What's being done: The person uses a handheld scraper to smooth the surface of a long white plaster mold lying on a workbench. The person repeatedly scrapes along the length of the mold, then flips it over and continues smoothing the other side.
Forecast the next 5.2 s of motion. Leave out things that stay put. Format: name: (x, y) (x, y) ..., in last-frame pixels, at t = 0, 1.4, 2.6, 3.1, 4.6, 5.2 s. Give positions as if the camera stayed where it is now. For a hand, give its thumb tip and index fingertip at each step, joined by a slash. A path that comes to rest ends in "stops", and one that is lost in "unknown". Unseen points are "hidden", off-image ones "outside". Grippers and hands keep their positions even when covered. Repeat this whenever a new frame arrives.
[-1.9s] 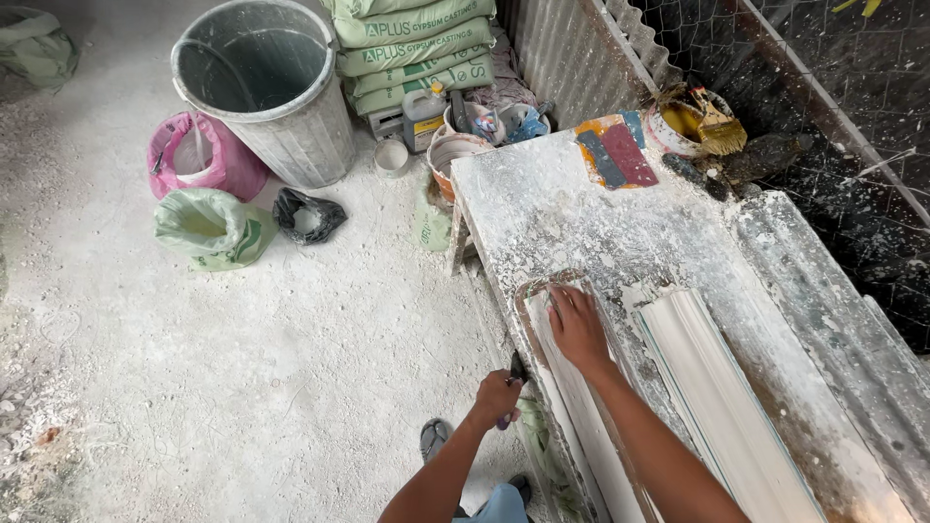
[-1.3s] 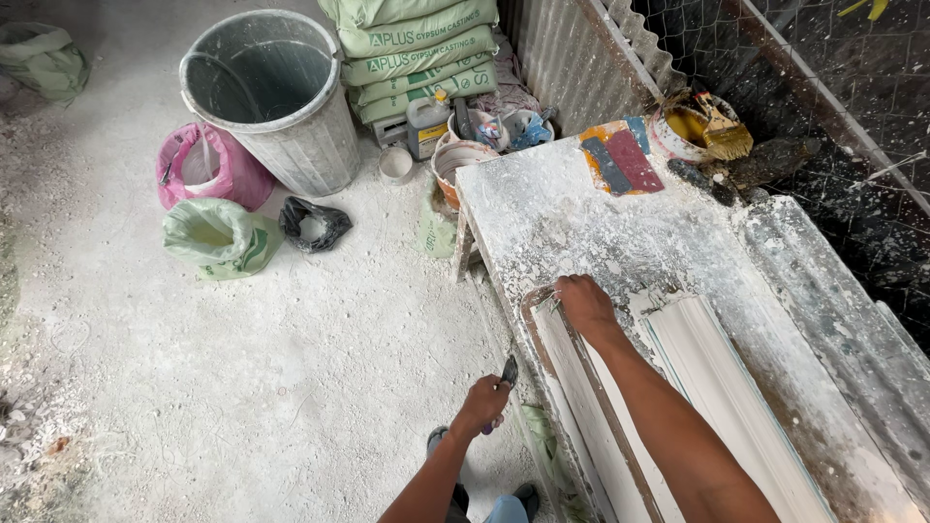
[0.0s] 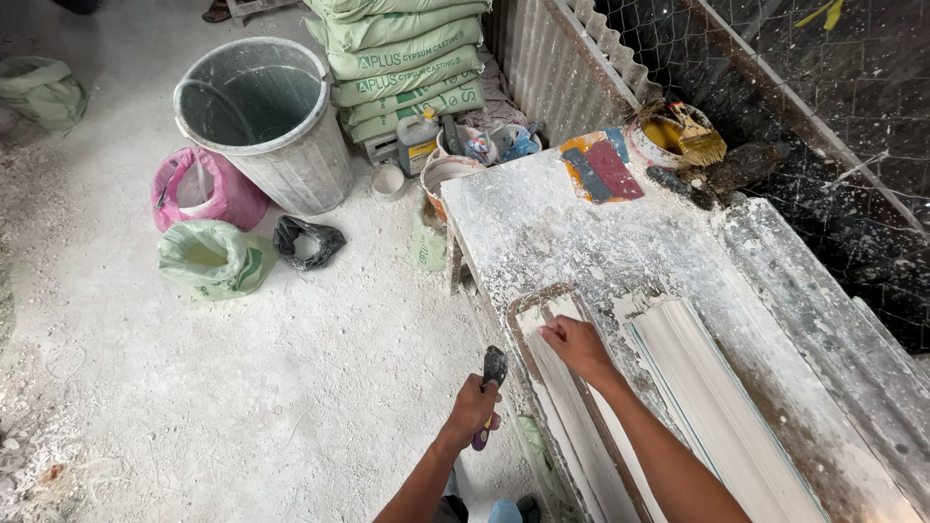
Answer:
metal scraper with purple handle: (490, 386) (598, 485) (599, 453) (618, 501) (533, 418) (547, 411)
left hand: (494, 380)/(491, 388) (579, 480)/(589, 444) (583, 444)/(595, 417) (602, 492)/(614, 463) (544, 425)/(541, 426) (554, 439)/(545, 412)
right hand: (543, 330)/(554, 337) (597, 503)/(603, 469) (601, 476)/(608, 440) outside/(629, 487) (584, 491)/(583, 466) outside

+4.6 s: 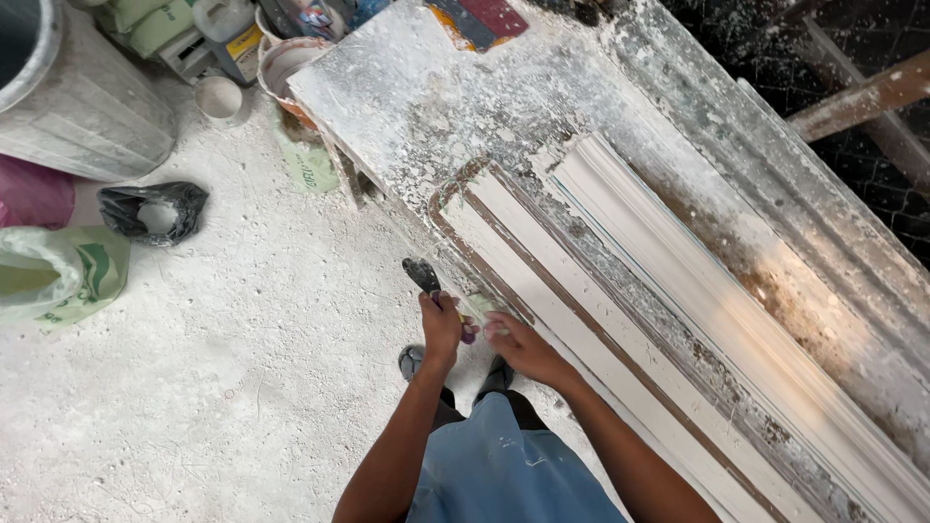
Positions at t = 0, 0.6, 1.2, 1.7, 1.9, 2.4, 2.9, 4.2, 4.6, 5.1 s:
metal scraper with purple handle: (434, 293) (444, 282) (443, 225) (560, 353) (568, 383) (575, 428) (592, 449) (592, 447) (620, 487) (652, 501)
left hand: (446, 295)/(445, 298) (456, 305)/(444, 283) (448, 229)/(437, 204) (527, 374)/(567, 356) (528, 381)/(573, 401) (554, 413)/(570, 460) (567, 438)/(583, 473) (572, 432)/(581, 466) (595, 469)/(602, 505) (629, 476)/(629, 515)
right hand: (489, 337)/(487, 317) (576, 382)/(564, 372) (612, 455)/(602, 438) outside (620, 519)/(614, 496) outside outside outside outside outside

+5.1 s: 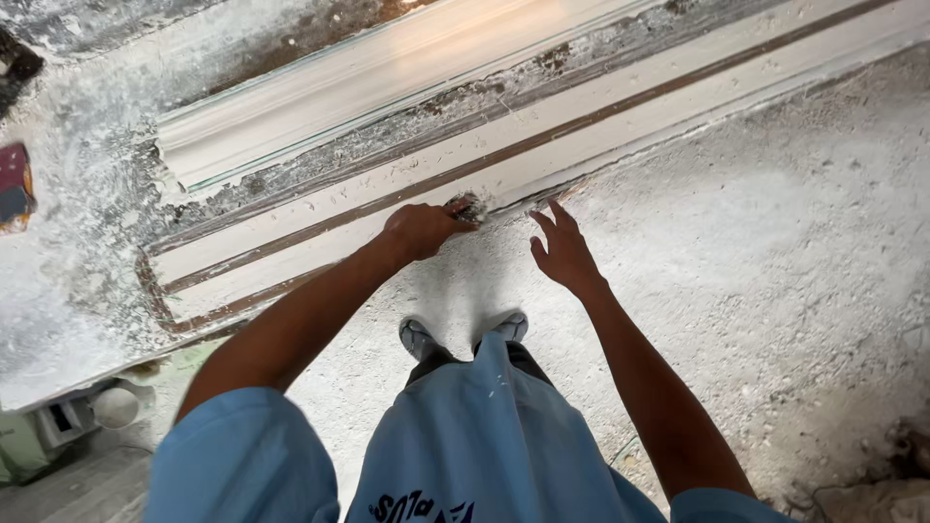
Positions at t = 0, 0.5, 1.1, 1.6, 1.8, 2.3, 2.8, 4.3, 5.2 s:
metal scraper with purple handle: (456, 212) (470, 192) (505, 187) (513, 228) (566, 210) (580, 201) (548, 211) (635, 120) (532, 169)
left hand: (423, 236)/(472, 234) (448, 215)/(494, 209) (474, 207)/(520, 205) (491, 243)/(530, 242) (556, 227)/(581, 223) (580, 218)/(595, 214) (526, 236)/(562, 223) (622, 141)/(652, 133) (512, 195)/(556, 173)
right hand: (533, 239)/(532, 212) (521, 246)/(520, 225) (543, 249)/(543, 231) (544, 281)/(543, 268) (538, 293)/(536, 277) (535, 286)/(535, 270) (652, 216)/(658, 197) (707, 121)/(695, 85) (745, 78)/(744, 37)

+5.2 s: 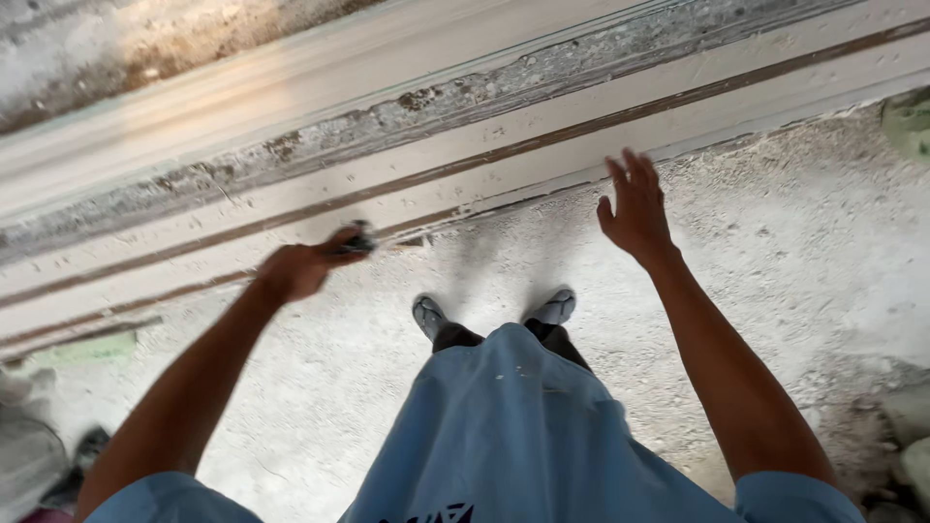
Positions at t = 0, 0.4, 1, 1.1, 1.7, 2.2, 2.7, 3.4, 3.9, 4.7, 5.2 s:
metal scraper with purple handle: (347, 244) (370, 244) (406, 251) (430, 242) (439, 238) (393, 240) (423, 250) (489, 227) (404, 260) (561, 202) (585, 179)
left hand: (317, 266)/(373, 253) (334, 267)/(388, 257) (381, 272)/(428, 263) (404, 262)/(448, 257) (405, 261)/(457, 251) (380, 253)/(429, 240) (397, 266)/(447, 255) (462, 245)/(510, 238) (381, 273)/(433, 266) (540, 222)/(582, 217) (559, 206)/(596, 202)
right hand: (604, 200)/(609, 157) (606, 192)/(606, 143) (615, 202)/(612, 158) (619, 204)/(614, 159) (633, 206)/(622, 154) (664, 193)/(669, 152) (677, 183)/(677, 135) (686, 187)/(681, 141) (694, 187)/(685, 140) (690, 189)/(675, 146) (684, 186)/(675, 140)

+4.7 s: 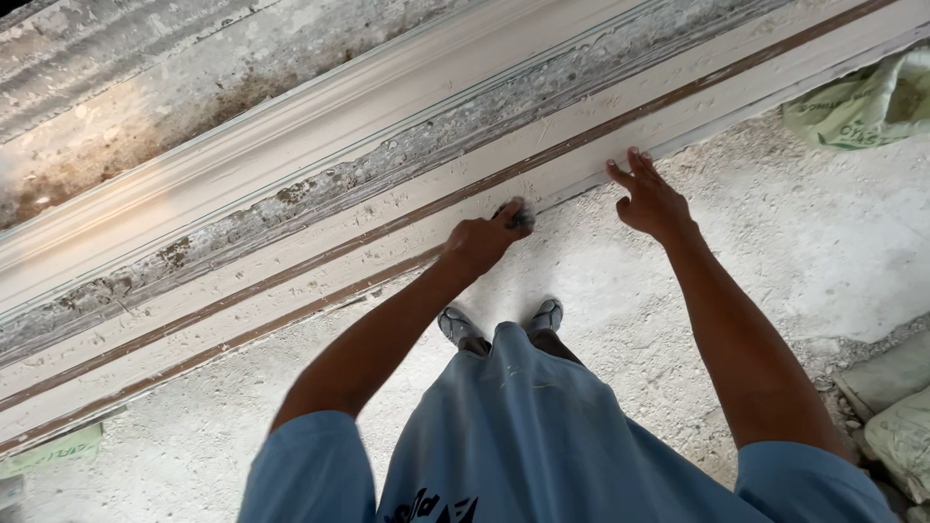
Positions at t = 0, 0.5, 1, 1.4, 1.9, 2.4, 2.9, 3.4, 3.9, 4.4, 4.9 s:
metal scraper with purple handle: (510, 221) (530, 198) (472, 226) (455, 236) (496, 246) (553, 220) (589, 189) (419, 263) (453, 256) (546, 221) (594, 190)
left hand: (492, 240)/(531, 234) (508, 224)/(542, 219) (447, 242)/(494, 235) (436, 251)/(479, 246) (479, 262)/(516, 253) (539, 241)/(570, 227) (569, 215)/(604, 207) (401, 284)/(444, 264) (437, 278)/(477, 259) (524, 243)/(564, 233) (576, 209)/(612, 204)
right hand: (627, 201)/(609, 163) (621, 198)/(608, 157) (625, 201)/(607, 157) (622, 204)/(606, 159) (635, 205)/(624, 161) (663, 203)/(652, 162) (663, 199)/(657, 155) (690, 153)/(690, 104) (692, 162)/(683, 110) (712, 166)/(688, 118) (720, 159)/(702, 115)

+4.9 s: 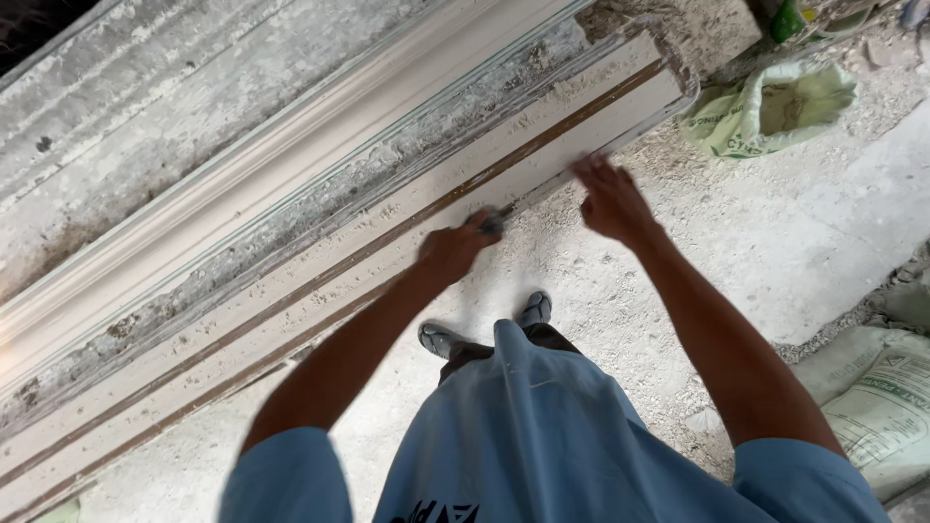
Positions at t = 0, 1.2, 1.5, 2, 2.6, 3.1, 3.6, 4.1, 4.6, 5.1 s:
metal scraper with purple handle: (485, 228) (527, 230) (451, 276) (525, 218) (543, 206) (610, 182) (591, 190) (635, 168) (599, 190) (665, 168)
left hand: (470, 246)/(503, 240) (512, 247)/(542, 237) (436, 303)/(467, 287) (510, 239)/(541, 233) (521, 228)/(561, 217) (590, 203)/(626, 195) (570, 212)/(609, 200) (619, 187)/(654, 176) (576, 213)/(615, 202) (651, 187)/(678, 175)
right hand: (594, 199)/(574, 158) (620, 211)/(598, 168) (617, 217)/(600, 171) (632, 198)/(616, 158) (622, 209)/(623, 181) (669, 171)/(673, 145) (667, 191)/(659, 172) (672, 199)/(664, 179) (676, 212)/(668, 194) (673, 216)/(666, 198)

